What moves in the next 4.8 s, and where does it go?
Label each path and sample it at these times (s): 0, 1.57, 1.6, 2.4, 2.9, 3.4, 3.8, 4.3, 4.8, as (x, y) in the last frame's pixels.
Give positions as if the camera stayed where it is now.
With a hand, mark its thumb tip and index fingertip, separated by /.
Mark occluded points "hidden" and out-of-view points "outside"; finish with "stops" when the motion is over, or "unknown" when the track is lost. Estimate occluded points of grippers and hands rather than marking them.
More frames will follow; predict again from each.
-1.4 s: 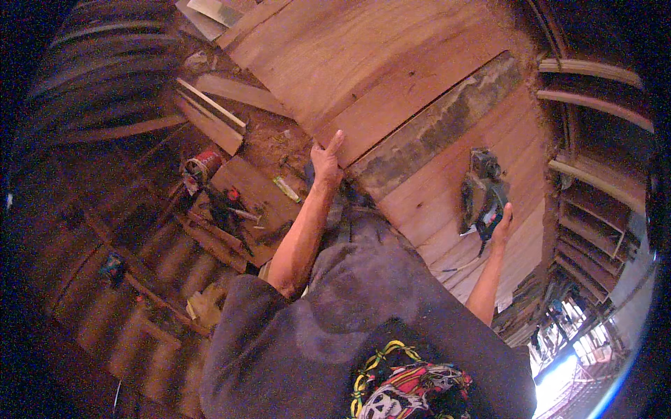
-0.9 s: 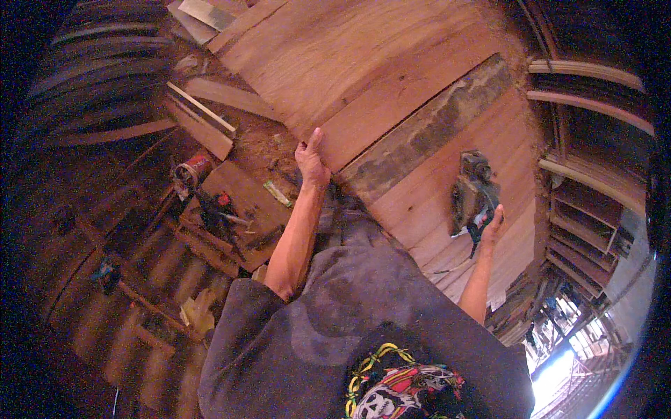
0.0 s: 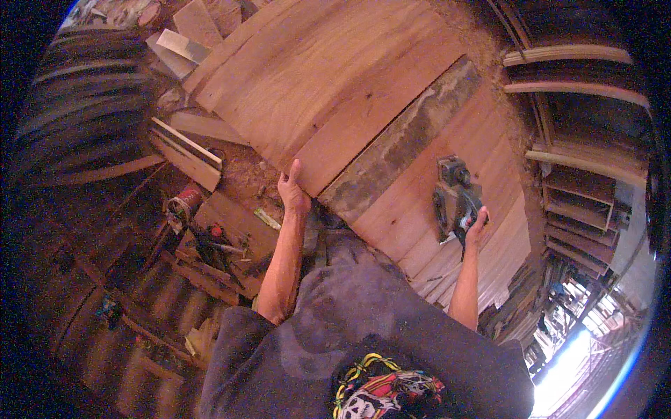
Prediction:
narrow reddish wooden plank: (372, 113) (378, 113) (370, 114) (375, 118) (376, 109) (407, 91) (480, 115) (566, 218) (573, 270)
left hand: (297, 162)/(294, 158) (294, 173)/(284, 173) (294, 175)/(283, 175) (297, 173)/(286, 173) (314, 159)/(301, 153) (311, 141)/(306, 130) (283, 71)/(275, 40) (564, 182)/(541, 134) (567, 232)/(560, 204)
right hand: (484, 207)/(475, 209) (450, 28)/(448, 23) (446, 25)/(444, 21) (456, 29)/(455, 26) (452, 34)/(454, 33) (504, 51)/(499, 37) (589, 169)/(585, 162) (569, 268)/(577, 253) (569, 317)/(579, 305)

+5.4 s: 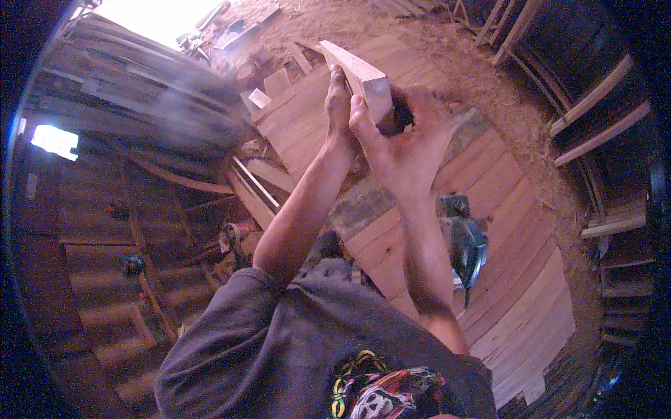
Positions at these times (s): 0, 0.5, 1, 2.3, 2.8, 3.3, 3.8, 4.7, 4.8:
teal electric planer: (464, 241) (464, 241) (461, 239) (454, 250) (452, 244) (451, 241) (450, 240) (432, 193) (431, 187)
narrow reddish wooden plank: (361, 81) (384, 144) (388, 146) (389, 146) (388, 142) (385, 141) (385, 141) (381, 134) (381, 134)
left hand: (334, 67)/(369, 70) (415, 145)/(391, 126) (421, 159)/(393, 148) (403, 147)/(385, 141) (396, 136)/(385, 133) (380, 116)/(375, 118) (380, 115)/(374, 118) (394, 245)/(401, 239) (401, 263)/(407, 258)
right hand: (362, 102)/(384, 93) (448, 215)/(459, 204) (485, 232)/(468, 241) (476, 240)/(464, 250) (475, 228)/(463, 241) (473, 221)/(461, 235) (472, 215)/(460, 232) (431, 140)/(424, 161) (423, 133)/(419, 155)

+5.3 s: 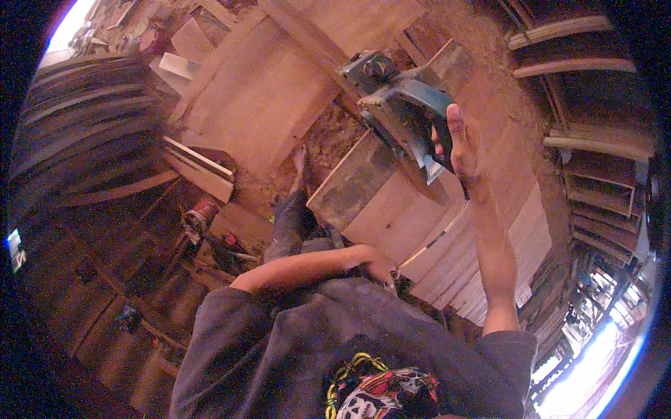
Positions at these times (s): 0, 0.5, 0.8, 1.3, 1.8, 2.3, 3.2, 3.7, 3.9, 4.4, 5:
teal electric planer: (399, 110) (328, 46) (267, 11) outside (449, 124) (371, 117) (335, 115) (331, 121) (329, 122) (314, 121) (298, 96)
left hand: (392, 289)/(389, 281) (339, 231)/(333, 237) (296, 199)/(296, 202) (287, 156)/(282, 162) (284, 223)/(281, 224) (260, 209)/(259, 196) (258, 211)/(255, 194) (256, 213)/(252, 196) (255, 215)/(251, 198) (253, 218)/(251, 202) (256, 227)/(254, 213)
right hand: (452, 107)/(434, 130) (368, 16)/(362, 49) outside/(301, 2) outside (527, 134)/(487, 125) (434, 131)/(417, 128) (394, 124)/(382, 129) (387, 133)/(378, 137) (385, 136)/(374, 141) (365, 127)/(359, 144) (341, 80)/(336, 113)

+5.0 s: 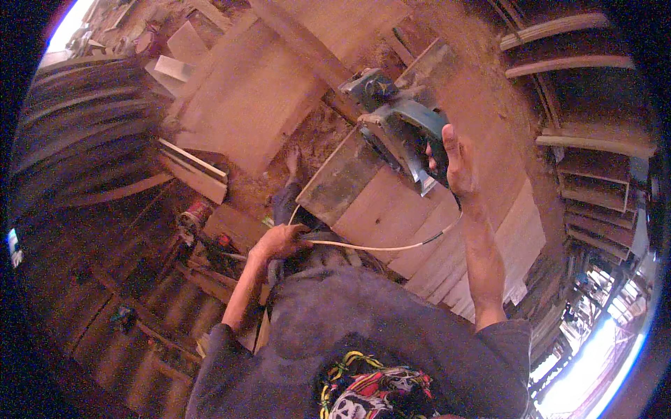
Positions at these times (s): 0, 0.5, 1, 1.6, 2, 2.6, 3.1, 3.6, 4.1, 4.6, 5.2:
teal electric planer: (402, 128) (396, 113) (370, 73) (313, 9) (358, 15) (509, 296) (492, 290) (489, 278) (491, 269) (492, 259) (489, 257)
narrow reddish wooden plank: (342, 82) (342, 82) (342, 82) (342, 82) (342, 82) (415, 127) (477, 150) (448, 134) (461, 139) (424, 137) (420, 141)
left hand: (312, 245)/(305, 231) (318, 256)/(311, 243) (304, 238)/(300, 226) (294, 219)/(293, 217) (287, 241)/(287, 240) (416, 132)/(429, 113) (475, 142)/(461, 128) (447, 116)/(431, 110) (439, 159)/(443, 133) (348, 196)/(339, 191) (348, 192)/(343, 188)
right hand: (449, 125)/(429, 149) (436, 97)/(420, 118) (392, 39)/(385, 63) outside (379, 1)/(370, 21) (543, 312)/(530, 311) (522, 299)/(512, 300) (521, 283)/(511, 287) (522, 269)/(512, 273) (526, 249)/(515, 260) (520, 246)/(510, 255)

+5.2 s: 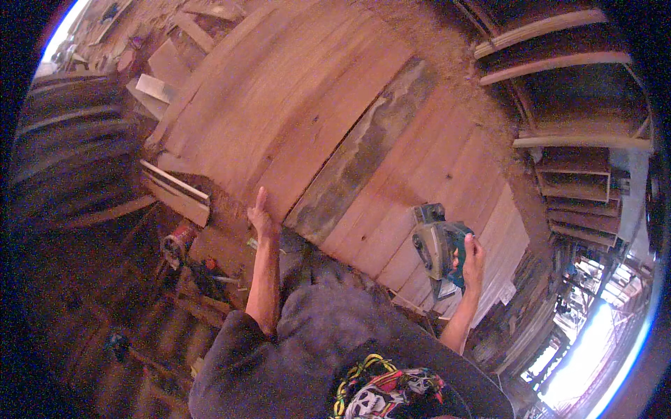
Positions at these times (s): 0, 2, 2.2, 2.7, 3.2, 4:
teal electric planer: (440, 247) (401, 173) (398, 167) (412, 152) stops
narrow reddish wooden plank: (332, 127) (302, 129) (301, 123) (303, 117) (293, 131) (308, 127)
left hand: (266, 190)/(265, 186) (241, 187)/(237, 186) (240, 184)/(236, 184) (240, 187)/(232, 187) (238, 188)/(234, 187) (216, 151)/(227, 144)
right hand: (470, 234)/(460, 245) (432, 177)/(423, 181) (431, 169)/(424, 171) (338, 83)/(355, 64) (341, 87)/(358, 63) (307, 122)/(319, 106)

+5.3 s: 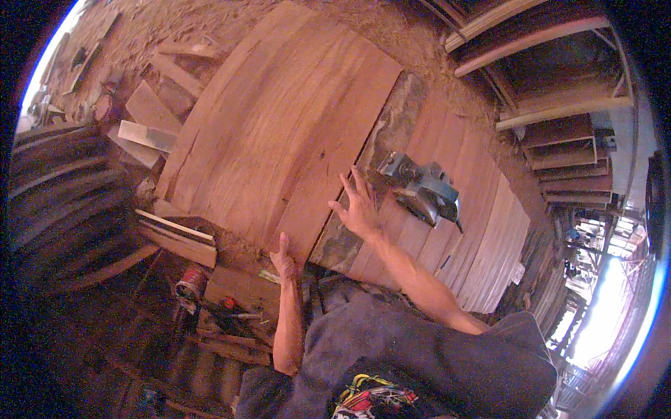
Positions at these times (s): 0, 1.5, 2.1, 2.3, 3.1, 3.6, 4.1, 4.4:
narrow reddish wooden plank: (333, 159) (329, 167) (331, 156) (336, 152) (332, 148) (339, 147) stops
left hand: (285, 235)/(278, 227) (283, 233)/(279, 227) (286, 242)/(286, 250) (287, 239)/(286, 249) (286, 237)/(287, 248) (252, 232)/(251, 232) (246, 218)/(242, 213) (248, 232)/(240, 225)
right hand: (330, 205)/(341, 177) (340, 179)/(359, 153) (379, 101)/(388, 97) (383, 98)/(390, 95) (387, 101)/(390, 95) (373, 112)/(382, 101) (313, 202)/(327, 174) (317, 209)/(331, 182)

